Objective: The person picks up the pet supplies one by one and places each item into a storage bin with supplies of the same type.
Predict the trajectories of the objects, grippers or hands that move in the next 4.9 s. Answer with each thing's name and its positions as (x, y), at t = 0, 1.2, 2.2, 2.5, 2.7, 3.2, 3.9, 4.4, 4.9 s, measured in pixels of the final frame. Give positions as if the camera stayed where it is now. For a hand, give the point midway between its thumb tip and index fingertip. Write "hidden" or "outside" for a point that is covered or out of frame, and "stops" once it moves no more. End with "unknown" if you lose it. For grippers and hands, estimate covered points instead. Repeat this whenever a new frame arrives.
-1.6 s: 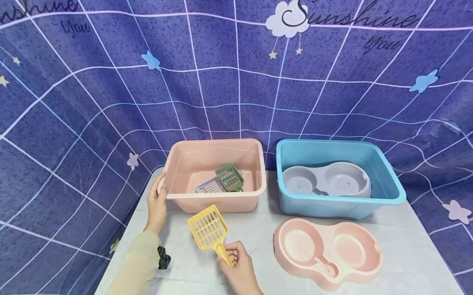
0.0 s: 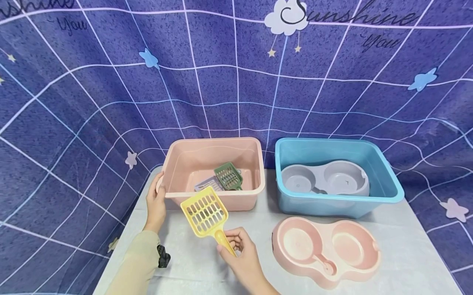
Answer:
yellow litter scoop: (208, 217) (201, 191) (203, 167) (206, 162) (208, 161) (209, 159) (208, 156) (208, 157) (208, 160)
right hand: (215, 239) (212, 213) (217, 184) (219, 178) (220, 176) (221, 172) (219, 167) stops

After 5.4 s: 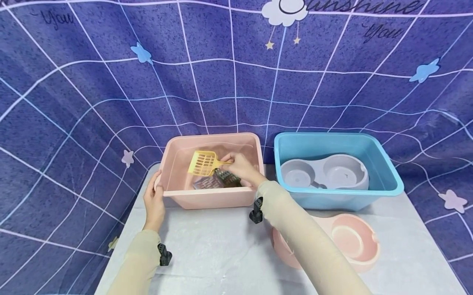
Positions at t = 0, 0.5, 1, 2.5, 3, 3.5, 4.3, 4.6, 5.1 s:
yellow litter scoop: (205, 164) (207, 180) stops
left hand: (154, 177) (154, 177) (154, 178) (154, 177) (154, 176) (150, 179) (143, 186) (149, 188) (163, 200)
right hand: (215, 165) (215, 159) (220, 153) (244, 162) (266, 179) (289, 177) (316, 177) (322, 176) (340, 175)

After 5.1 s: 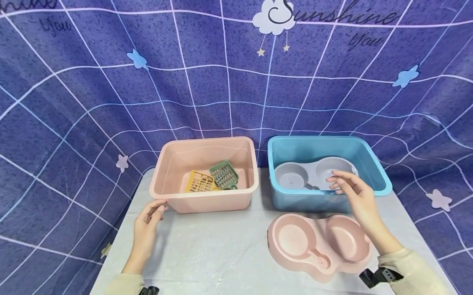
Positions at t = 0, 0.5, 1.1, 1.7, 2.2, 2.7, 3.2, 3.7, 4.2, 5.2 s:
left hand: (159, 203) (175, 211) (193, 216) (197, 220) (200, 223) (204, 225) (216, 230) (255, 239) (265, 234) (269, 231)
right hand: (331, 176) (349, 176) (369, 176) (388, 175) (388, 175) (383, 177) (380, 174) stops

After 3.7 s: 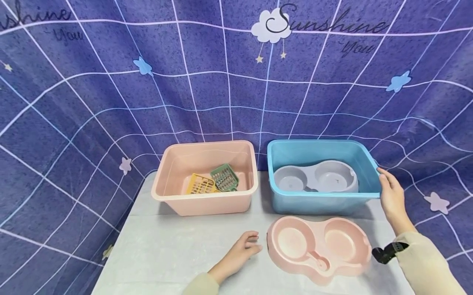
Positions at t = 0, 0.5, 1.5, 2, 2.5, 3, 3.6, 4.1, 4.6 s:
pink double pet bowl: (319, 247) (319, 246) (319, 246) (320, 245) (321, 247) (317, 249) (311, 243) (307, 238) (307, 239)
left hand: (255, 240) (264, 236) (269, 232) (269, 231) (270, 231) (267, 232) (256, 231) (248, 226) (245, 226)

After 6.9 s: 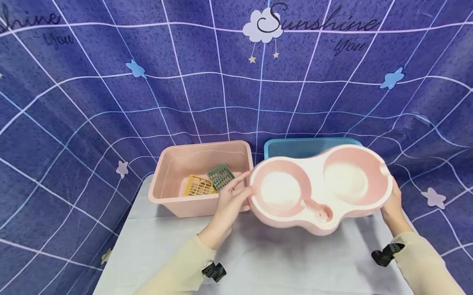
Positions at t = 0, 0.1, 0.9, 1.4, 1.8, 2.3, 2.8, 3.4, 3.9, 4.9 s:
pink double pet bowl: (319, 186) (318, 179) (323, 149) (323, 147) (321, 150) (318, 158) (319, 164) (319, 165) (317, 166) (315, 167)
left hand: (246, 181) (245, 175) (258, 152) (265, 146) (266, 149) (267, 152) (271, 152) (276, 154) (273, 160) (263, 163)

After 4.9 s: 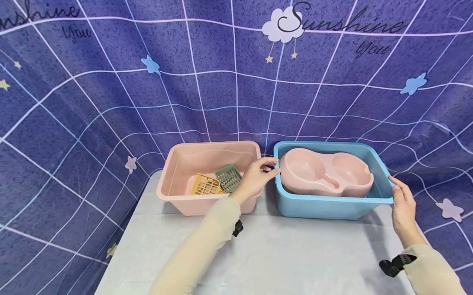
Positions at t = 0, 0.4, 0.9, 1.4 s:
left hand: (274, 165) (266, 172) (256, 181) (240, 191)

